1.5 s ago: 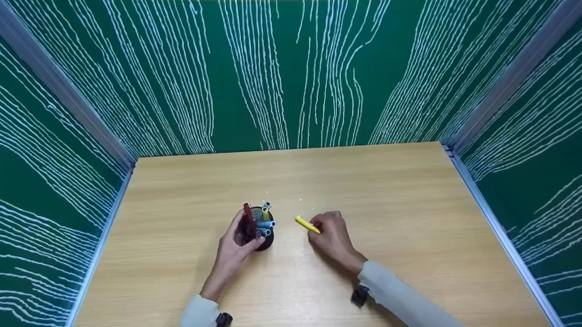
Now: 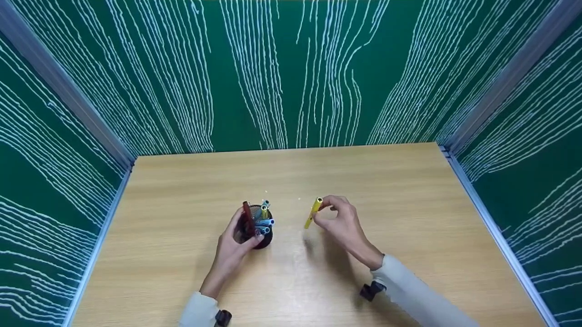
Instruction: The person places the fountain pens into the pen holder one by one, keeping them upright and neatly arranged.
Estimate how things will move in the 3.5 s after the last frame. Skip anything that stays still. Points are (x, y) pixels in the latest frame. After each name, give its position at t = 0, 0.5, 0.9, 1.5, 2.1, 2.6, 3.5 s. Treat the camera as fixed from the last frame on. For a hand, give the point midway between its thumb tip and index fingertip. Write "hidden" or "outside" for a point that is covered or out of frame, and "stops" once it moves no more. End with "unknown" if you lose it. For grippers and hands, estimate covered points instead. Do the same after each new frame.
yellow fountain pen: (313, 213) (307, 209) (299, 206) (288, 207) (273, 214) (265, 220) (261, 223)
right hand: (326, 211) (323, 206) (315, 204) (304, 204) (289, 212) (282, 217) (278, 218)

